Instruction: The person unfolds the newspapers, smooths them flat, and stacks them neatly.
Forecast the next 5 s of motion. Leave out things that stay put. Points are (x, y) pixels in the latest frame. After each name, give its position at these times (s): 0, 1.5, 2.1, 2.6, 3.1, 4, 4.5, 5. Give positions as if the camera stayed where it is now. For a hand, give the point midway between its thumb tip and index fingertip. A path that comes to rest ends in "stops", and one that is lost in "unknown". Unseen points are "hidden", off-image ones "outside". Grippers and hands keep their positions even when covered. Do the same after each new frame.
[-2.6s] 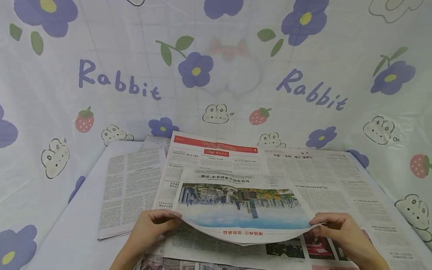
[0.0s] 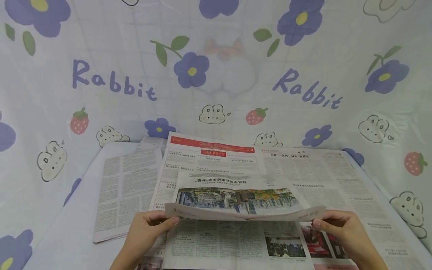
newspaper with color photos: (236, 211) (236, 210) (234, 204) (234, 201) (236, 198) (236, 193) (236, 194) (235, 204)
left hand: (186, 212) (178, 191) (176, 178) (175, 174) (183, 163) (186, 165) (192, 155) (192, 166)
right hand: (308, 212) (325, 192) (314, 172) (307, 161) (304, 163) (290, 164) (283, 155) (277, 165)

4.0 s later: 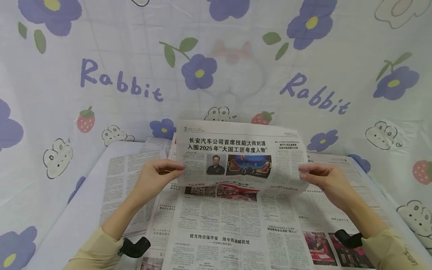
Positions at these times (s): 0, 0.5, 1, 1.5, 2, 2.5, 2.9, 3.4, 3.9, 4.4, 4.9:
newspaper with color photos: (240, 197) (241, 197) (239, 207) (237, 209) stops
left hand: (191, 167) (197, 157) (197, 168) (193, 171) (191, 174) (191, 173) (189, 173) (184, 177) (202, 187) (261, 214) (286, 217)
right hand: (296, 169) (289, 159) (282, 169) (279, 173) (280, 176) (280, 175) (283, 177) (287, 189) (293, 196) (294, 211) (292, 207)

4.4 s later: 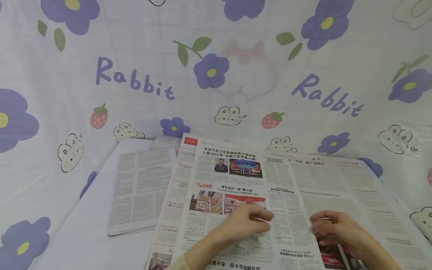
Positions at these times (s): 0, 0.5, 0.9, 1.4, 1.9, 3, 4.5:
left hand: (271, 215) (296, 219) (295, 210) (291, 208) (288, 213) (286, 207) (265, 189)
right hand: (304, 213) (302, 209) (294, 208) (290, 210) (293, 214) (295, 211) (297, 210)

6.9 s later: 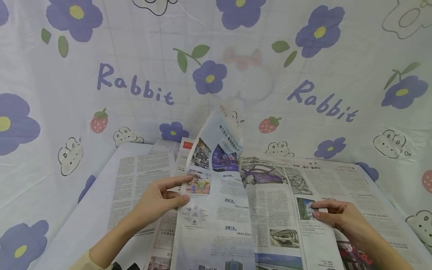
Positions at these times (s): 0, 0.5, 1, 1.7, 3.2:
newspaper with color photos: (250, 212) (252, 212) (250, 213) (248, 215) (260, 216)
left hand: (197, 182) (190, 183) (183, 184) (173, 186) (163, 200)
right hand: (307, 202) (314, 203) (321, 205) (335, 205) (358, 210)

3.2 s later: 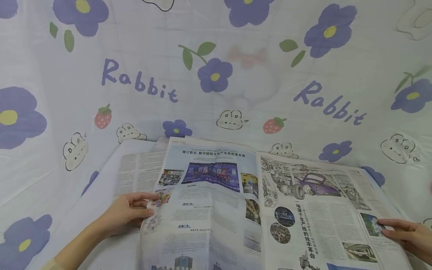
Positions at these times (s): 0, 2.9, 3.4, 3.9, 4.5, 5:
newspaper with color photos: (262, 218) (277, 216) stops

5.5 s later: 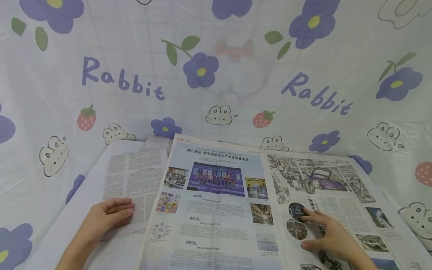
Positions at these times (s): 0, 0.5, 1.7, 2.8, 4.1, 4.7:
folded text-only newspaper: (130, 193) (130, 193) (130, 191) (125, 185) (119, 175) (129, 171)
left hand: (144, 198) (129, 192) (130, 197) (121, 188) (106, 182) (113, 180)

